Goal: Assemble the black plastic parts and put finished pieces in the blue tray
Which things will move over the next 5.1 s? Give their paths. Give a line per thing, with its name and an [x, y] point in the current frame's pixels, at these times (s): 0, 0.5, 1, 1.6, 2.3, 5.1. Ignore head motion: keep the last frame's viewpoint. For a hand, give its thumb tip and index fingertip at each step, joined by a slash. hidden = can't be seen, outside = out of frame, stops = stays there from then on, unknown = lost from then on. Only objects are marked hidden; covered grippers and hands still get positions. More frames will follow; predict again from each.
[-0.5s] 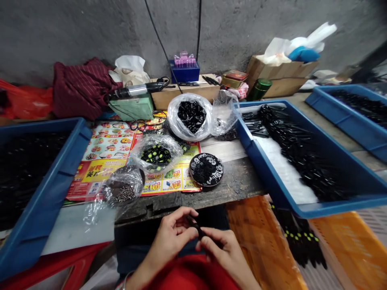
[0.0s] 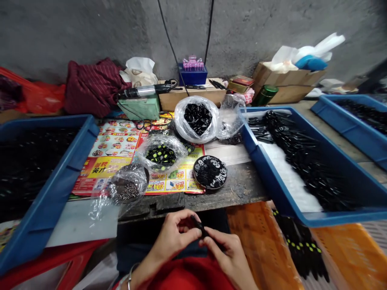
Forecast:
black plastic clip assembly: [199, 228] [202, 244] [200, 245] [203, 255] [197, 245] [193, 231]
left hand: [203, 233]/[201, 228] [197, 248]/[201, 245] [195, 248]/[200, 246] [199, 254]/[201, 254] [192, 247]/[197, 244] unknown
right hand: [204, 238]/[197, 235] [204, 251]/[200, 265] [201, 250]/[194, 256] [200, 251]/[197, 267] [198, 248]/[192, 259] [197, 236]/[191, 246]

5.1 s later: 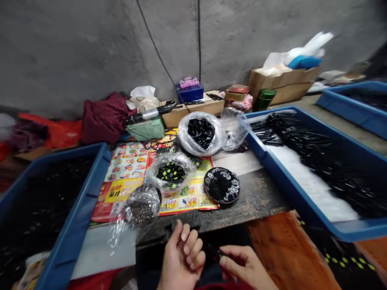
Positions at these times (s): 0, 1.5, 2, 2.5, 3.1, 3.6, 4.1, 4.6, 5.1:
black plastic clip assembly: [215, 254] [193, 250] [177, 249] [186, 229] [204, 228] [200, 227] [205, 231] [218, 239] [218, 240]
small black part with green dot: hidden hidden hidden [192, 201] [207, 238] [207, 250] [207, 263] hidden hidden
right hand: [219, 260]/[215, 271] [207, 258]/[202, 250] [176, 177]/[174, 181] [192, 201]/[189, 199] [207, 241]/[207, 240] [200, 269]/[195, 268] [206, 269]/[202, 267] [220, 245]/[217, 237] [222, 247]/[219, 238]

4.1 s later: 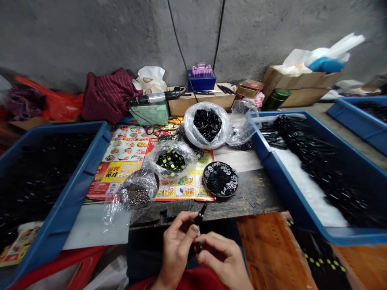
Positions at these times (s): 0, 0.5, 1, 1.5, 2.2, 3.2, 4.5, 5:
black plastic clip assembly: [199, 219] [212, 227] [211, 229] [212, 231] [212, 227] [211, 226] [215, 231] [210, 229]
left hand: [198, 225]/[197, 218] [208, 234]/[209, 228] [207, 237]/[210, 233] [208, 238]/[211, 234] [209, 234]/[210, 230] [210, 233]/[209, 227] [212, 237]/[212, 232] unknown
right hand: [197, 253]/[192, 251] [213, 233]/[210, 226] [213, 235]/[212, 227] [215, 232]/[210, 240] [213, 231]/[210, 225] [213, 232]/[214, 226] [226, 220]/[222, 210] [237, 125]/[237, 113]

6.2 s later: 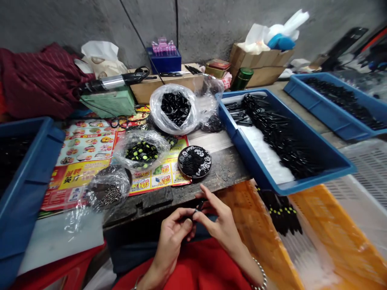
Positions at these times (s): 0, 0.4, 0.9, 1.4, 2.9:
left hand: [194, 217]/[195, 213] [194, 216]/[194, 211] [194, 217]/[194, 213] [196, 218]/[197, 214] [191, 224]/[192, 222]
right hand: [200, 208]/[203, 184] [200, 206]/[197, 196] [196, 214]/[199, 218] [197, 214]/[203, 224] [197, 220]/[192, 211]

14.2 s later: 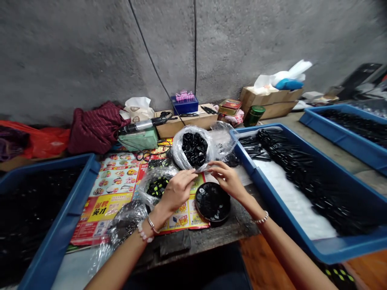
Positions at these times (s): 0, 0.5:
left hand: [193, 182]/[200, 178] [210, 240]/[204, 236]
right hand: [214, 174]/[207, 173] [217, 235]/[214, 240]

